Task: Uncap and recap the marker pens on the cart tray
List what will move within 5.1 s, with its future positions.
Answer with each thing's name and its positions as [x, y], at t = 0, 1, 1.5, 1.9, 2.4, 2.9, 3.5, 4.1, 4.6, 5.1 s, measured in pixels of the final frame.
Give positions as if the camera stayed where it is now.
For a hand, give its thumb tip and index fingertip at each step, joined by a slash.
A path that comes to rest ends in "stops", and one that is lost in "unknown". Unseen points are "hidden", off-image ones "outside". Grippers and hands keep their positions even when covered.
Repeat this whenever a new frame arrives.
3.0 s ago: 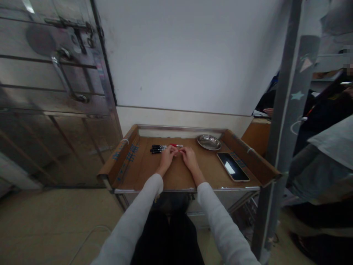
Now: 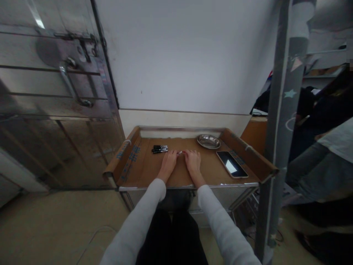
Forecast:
red marker pen: [177, 153] [161, 153] [161, 153] [166, 153] [176, 144] [181, 146] [174, 145] [179, 148] stops
left hand: [177, 155]/[178, 155] [174, 159]/[177, 160] [167, 156]/[168, 154] [168, 155]/[168, 154] [175, 144]/[175, 142] [178, 149]/[183, 141] [172, 145]/[176, 143] [174, 148]/[176, 148] [177, 150]/[176, 149] [164, 152]/[162, 150]
right hand: [185, 153]/[182, 151] [186, 157]/[184, 154] [186, 158]/[184, 155] [184, 154]/[183, 154] [185, 144]/[183, 145] [185, 145]/[184, 145] [186, 146]/[186, 145] [182, 153]/[182, 153] [184, 150]/[183, 150] [186, 149]/[184, 150]

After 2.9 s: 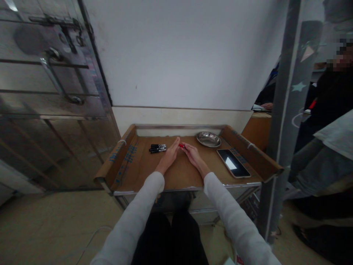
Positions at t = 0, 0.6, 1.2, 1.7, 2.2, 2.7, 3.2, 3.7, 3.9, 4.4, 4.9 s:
black marker pen: [158, 152] [158, 152] [158, 152] [158, 152] [163, 152] [168, 153] [168, 149] [169, 148] [169, 148] [174, 149] [174, 147]
left hand: [177, 148]/[182, 140] [170, 144]/[174, 142] [173, 147]/[175, 147] [176, 150]/[175, 148] [162, 152]/[160, 150] [171, 154]/[170, 154] [170, 148]/[168, 149] [170, 148]/[169, 148] [170, 148]/[169, 148] [177, 151]/[176, 145] [171, 147]/[170, 143]
right hand: [184, 144]/[183, 144] [185, 145]/[185, 143] [180, 152]/[181, 152] [183, 150]/[182, 149] [185, 149]/[183, 150] [181, 149]/[179, 150] [174, 153]/[174, 154] [178, 153]/[176, 154] [179, 150]/[175, 151] [178, 149]/[177, 148] [181, 147]/[180, 146]

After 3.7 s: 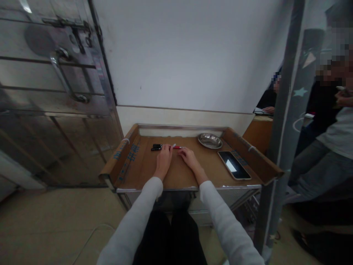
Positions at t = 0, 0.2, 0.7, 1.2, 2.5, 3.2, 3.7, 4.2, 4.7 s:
black marker pen: [171, 148] [171, 148] [177, 149] [176, 147] [178, 152] [179, 149] [179, 150] hidden hidden
black marker pen: [158, 149] [158, 149] [158, 149] [158, 149] [158, 149] [158, 149] [160, 149] [176, 151] [179, 150]
left hand: [172, 147]/[171, 148] [172, 147]/[171, 147] [179, 150]/[178, 144] [173, 147]/[172, 143] [177, 154]/[178, 153] [176, 150]/[179, 151] [159, 152]/[161, 150] [177, 153]/[178, 152] [178, 151]/[179, 143]
right hand: [180, 153]/[177, 154] [181, 150]/[177, 150] [180, 148]/[179, 148] [183, 147]/[182, 146] [182, 154]/[181, 154] [186, 150]/[185, 150] [188, 151]/[186, 150] [185, 147]/[182, 147] [182, 149]/[179, 148]

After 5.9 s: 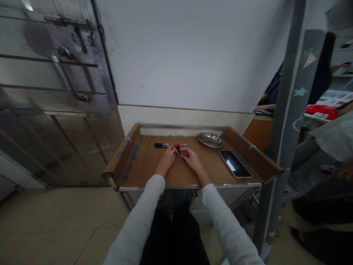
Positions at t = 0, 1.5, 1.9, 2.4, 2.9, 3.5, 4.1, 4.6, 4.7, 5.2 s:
black marker pen: [162, 146] [162, 147] [179, 151] [185, 152] [177, 150] [177, 152] stops
left hand: [175, 153]/[179, 153] [163, 149]/[165, 148] [181, 156]/[181, 154] [182, 156]/[186, 150] [173, 148]/[175, 146] [174, 154]/[177, 153] [179, 158]/[181, 154] [177, 156]/[181, 155] [178, 156]/[182, 155] [176, 153]/[178, 153]
right hand: [181, 155]/[179, 151] [187, 148]/[185, 150] [186, 149]/[181, 150] [189, 150]/[185, 150] [189, 151]/[187, 150] [179, 158]/[174, 155] [183, 158]/[181, 158] [182, 157]/[181, 157] [183, 157]/[180, 158] [186, 154]/[182, 153]

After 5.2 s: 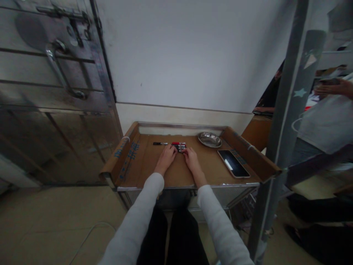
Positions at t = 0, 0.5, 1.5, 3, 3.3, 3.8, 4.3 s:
black marker pen: [161, 144] [160, 144] [180, 151] [177, 155] stops
left hand: [175, 153]/[177, 153] [163, 145]/[164, 141] [177, 153]/[180, 150] [174, 156]/[177, 155] [176, 157]/[176, 155] [171, 152]/[173, 151] [160, 152]/[160, 150]
right hand: [185, 154]/[181, 152] [187, 152]/[185, 151] [186, 152]/[184, 151] [181, 156]/[177, 156] [183, 157]/[182, 156] [191, 152]/[189, 151] [194, 154]/[193, 153]

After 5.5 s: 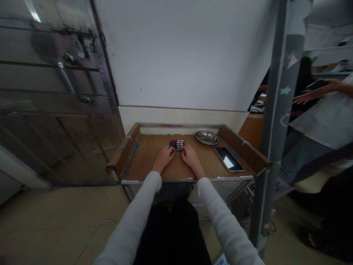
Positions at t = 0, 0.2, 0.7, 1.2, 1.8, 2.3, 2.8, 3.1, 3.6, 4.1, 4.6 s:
black marker pen: [176, 149] [176, 150] [176, 149] [177, 149] [175, 152] [170, 149] [161, 147] stops
left hand: [174, 153]/[175, 152] [174, 153]/[175, 152] [174, 151]/[174, 151] [175, 151]/[176, 150] [177, 154]/[177, 152] [174, 150]/[174, 149] [160, 147]/[163, 146] [171, 148]/[172, 148] [173, 150]/[173, 150] [175, 149]/[175, 150] [176, 150]/[176, 151]
right hand: [183, 152]/[180, 150] [182, 153]/[181, 151] [181, 151]/[179, 151] [179, 152]/[176, 151] [190, 150]/[189, 149] [182, 152]/[179, 142] [185, 151]/[182, 147] [183, 151]/[182, 150] [183, 150]/[183, 150] [182, 150]/[182, 150] [179, 151]/[178, 151]

